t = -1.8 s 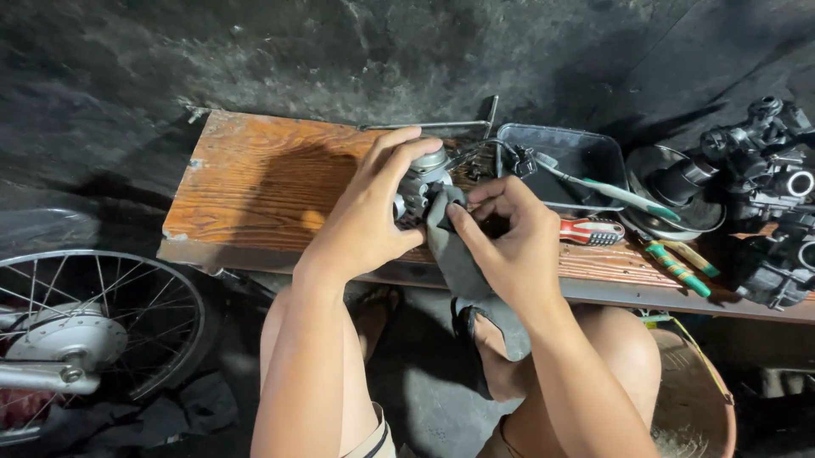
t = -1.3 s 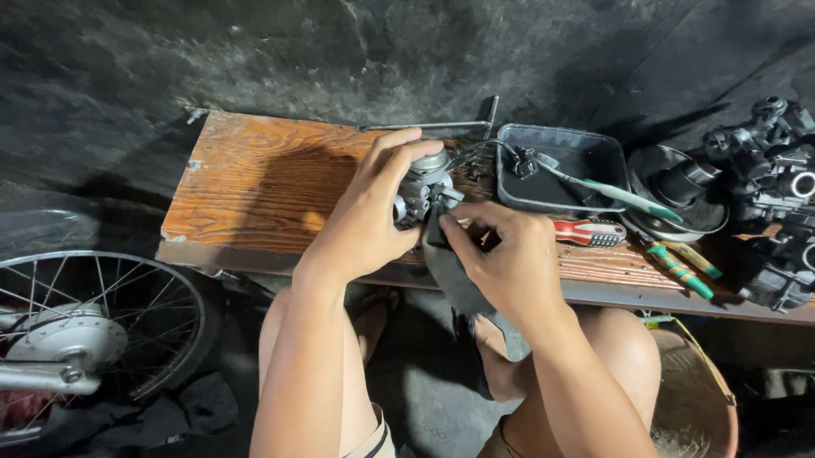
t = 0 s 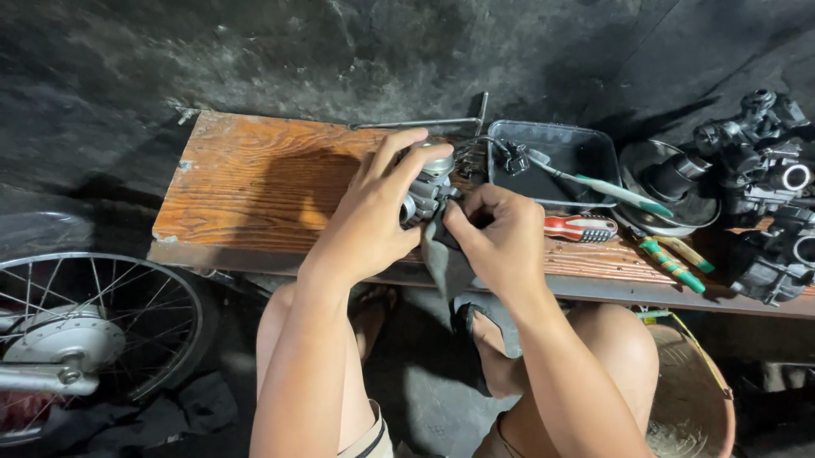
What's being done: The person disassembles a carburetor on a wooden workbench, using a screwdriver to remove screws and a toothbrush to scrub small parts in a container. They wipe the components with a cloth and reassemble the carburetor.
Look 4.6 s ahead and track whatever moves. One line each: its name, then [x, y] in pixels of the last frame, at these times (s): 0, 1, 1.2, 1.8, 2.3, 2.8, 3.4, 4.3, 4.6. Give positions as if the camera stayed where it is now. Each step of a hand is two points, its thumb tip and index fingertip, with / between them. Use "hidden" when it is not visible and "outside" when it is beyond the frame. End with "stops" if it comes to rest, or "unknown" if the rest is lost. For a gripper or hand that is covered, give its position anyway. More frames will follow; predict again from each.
gray cloth: [443, 261] [437, 279] [432, 266] [424, 268] [417, 260] [429, 255] [439, 252] [340, 107] [360, 141]
left hand: [413, 227]/[448, 159] [417, 226]/[437, 152] [413, 226]/[436, 152] [405, 233]/[432, 145] [394, 221]/[454, 146] [400, 225]/[454, 147] [403, 233]/[454, 143] [315, 119]/[325, 81] [347, 150]/[357, 124]
right hand: [452, 207]/[464, 226] [444, 235]/[452, 241] [444, 223]/[442, 208] [439, 221]/[435, 209] [432, 213]/[427, 204] [452, 214]/[459, 208] [457, 213]/[450, 213] [501, 172]/[503, 158] [487, 196]/[475, 183]

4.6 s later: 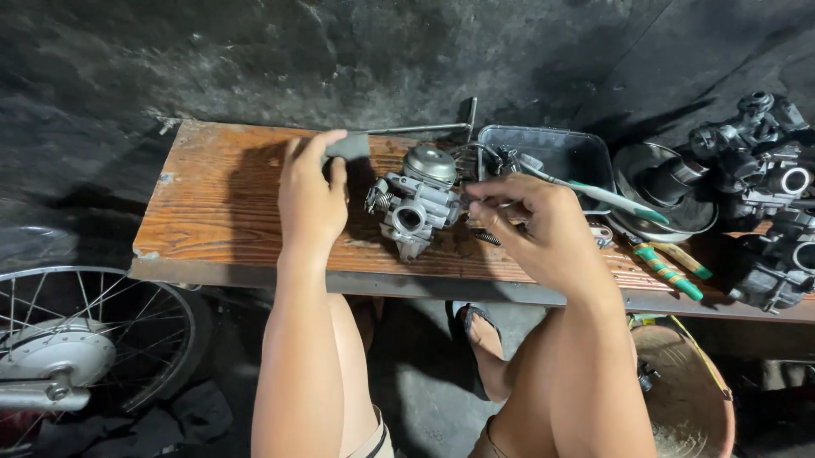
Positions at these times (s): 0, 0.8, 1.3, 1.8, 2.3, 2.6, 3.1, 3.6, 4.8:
gray cloth: [348, 149] [375, 126] stops
silver carburetor with domed cap: [418, 200] [437, 190] [399, 198] [389, 200] [389, 185] [379, 179] [368, 174] stops
green and white toothbrush: [599, 192] [599, 192] [599, 192] [599, 192] [590, 183] [582, 180] [581, 180] [592, 171] [591, 135]
left hand: [333, 160]/[344, 133] [467, 223]/[432, 138] [419, 217]/[407, 145] [382, 217]/[394, 141] [413, 199]/[387, 136] [411, 184]/[372, 123] [514, 177]/[524, 160] [502, 188]/[494, 165] [516, 160]/[511, 124]
right hand: [477, 206]/[465, 193] [485, 205]/[463, 203] [507, 214]/[492, 209] [550, 182]/[533, 172] [566, 162]/[559, 154] [588, 181]/[593, 172] [598, 189]/[595, 184] [601, 185]/[599, 180] [596, 159]/[601, 150]

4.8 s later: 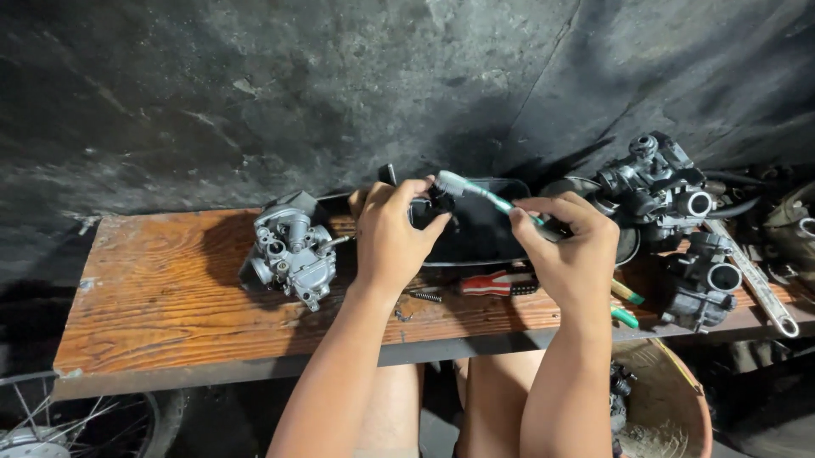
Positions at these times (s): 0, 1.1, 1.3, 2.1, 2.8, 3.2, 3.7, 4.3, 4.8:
green and white toothbrush: [497, 201] [507, 204] [509, 197] [498, 203] [500, 199] [508, 198] [506, 222] [504, 223] [453, 215]
small black carburetor part with wire and connector: [436, 201] [449, 197] [448, 193] [435, 181] [442, 184] [440, 181] [445, 193] [460, 190] [480, 195]
left hand: [443, 218]/[430, 186] [446, 219]/[435, 166] [455, 220]/[441, 180] [441, 200]/[430, 167] [447, 202]/[435, 177] [437, 199]/[432, 176] [444, 201]/[447, 184] [470, 217]/[452, 172] [482, 227]/[474, 176]
right hand: [513, 215]/[515, 205] [515, 218]/[518, 205] [525, 212]/[524, 202] [513, 217]/[513, 208] [514, 212]/[516, 203] [520, 212]/[525, 202] [516, 230]/[523, 216] [512, 233]/[506, 225] [476, 211]/[488, 186]

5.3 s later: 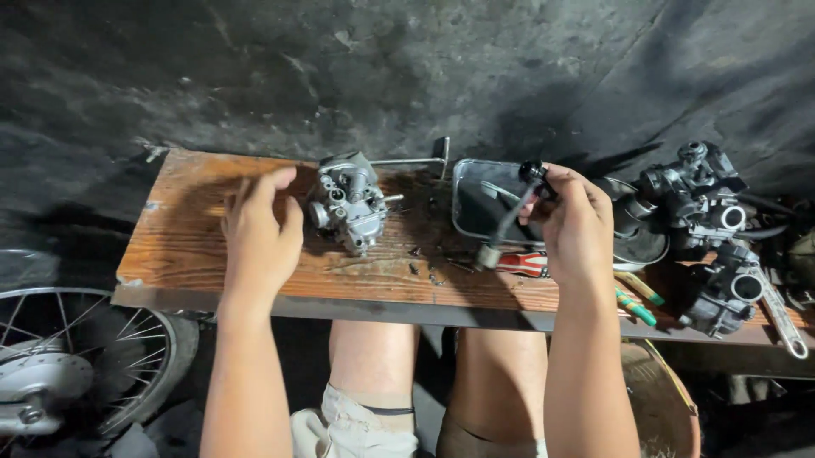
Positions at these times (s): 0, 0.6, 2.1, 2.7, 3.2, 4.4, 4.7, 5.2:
gray cloth: [349, 162] [250, 178] [513, 211] [512, 194] [516, 208] [521, 240] [549, 218] [505, 242]
small black carburetor part with wire and connector: [535, 179] [500, 182] [546, 226] [524, 212] [497, 218] [531, 201] [539, 217] [509, 216]
left hand: [289, 202]/[292, 175] [223, 189]/[222, 172] [536, 218]/[524, 214] [540, 246]/[516, 202] [515, 227]/[507, 195] [528, 229]/[523, 195] [515, 224]/[524, 184] [502, 229]/[508, 195]
right hand: [551, 175]/[535, 170] [515, 184]/[500, 175] [554, 230]/[549, 209] [529, 226]/[543, 202] [529, 222]/[522, 210] [555, 199]/[535, 210] [584, 191]/[548, 220] [540, 203]/[506, 199]

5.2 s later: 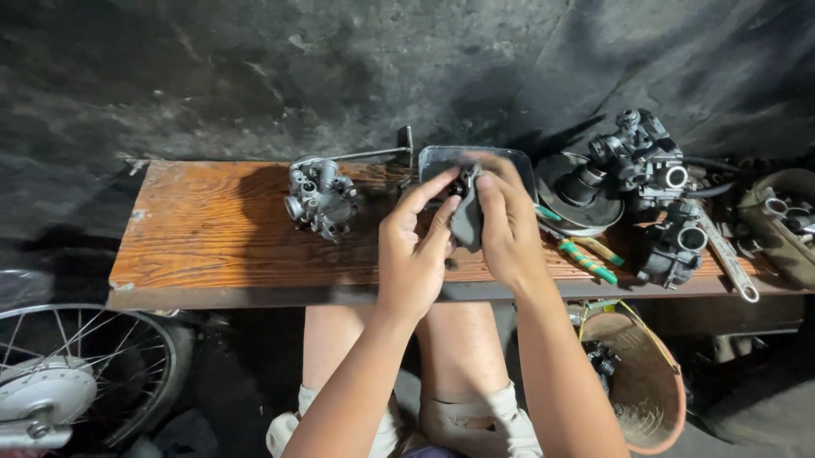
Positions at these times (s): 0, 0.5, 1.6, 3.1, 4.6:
gray cloth: [467, 216] [470, 219] [522, 192] [477, 182] [507, 194]
small black carburetor part with wire and connector: [460, 188] [458, 204] [507, 193] [457, 201] [484, 197]
left hand: [455, 200]/[458, 169] [457, 210]/[460, 181] [489, 196]/[505, 175] [464, 216]/[456, 188] [509, 216]/[480, 159]
right hand: [484, 173]/[457, 174] [493, 176]/[466, 161] [549, 180]/[516, 171] [489, 177]/[482, 173] [504, 190]/[507, 171]

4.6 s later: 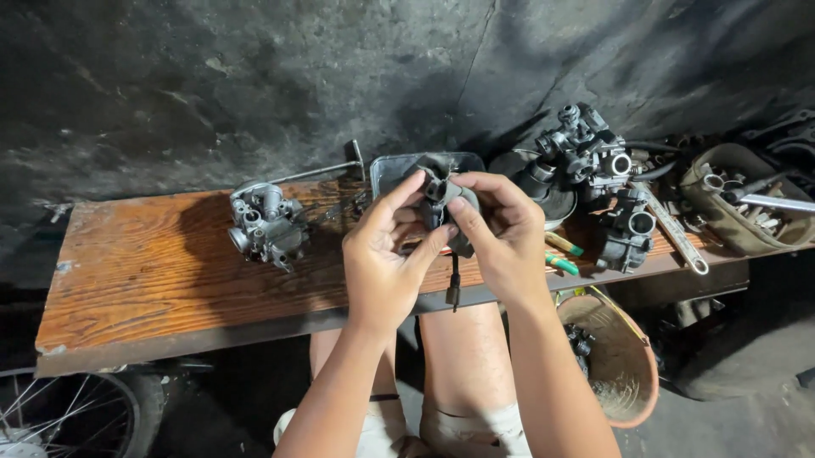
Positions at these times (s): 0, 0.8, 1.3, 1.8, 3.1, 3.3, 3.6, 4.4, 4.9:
gray cloth: [458, 204] [469, 190] [448, 223] [459, 202] [467, 212] [468, 213] [488, 215] [454, 266] [435, 263]
small black carburetor part with wire and connector: [436, 210] [448, 220] [434, 220] [455, 223] [443, 225] [444, 223] [434, 209] [428, 215] [409, 223]
left hand: [461, 228]/[425, 173] [466, 242]/[425, 185] [456, 244]/[414, 184] [449, 235]/[431, 206] [442, 241]/[430, 214] [444, 236]/[431, 214] [439, 230]/[415, 193] [423, 234]/[410, 199] [408, 246]/[393, 211]
right hand: [455, 200]/[456, 181] [483, 180]/[477, 170] [452, 209]/[445, 178] [474, 186]/[451, 174] [492, 183]/[454, 199] [497, 187]/[451, 197] [531, 203]/[491, 186] [455, 226]/[452, 244] [437, 217]/[427, 239]

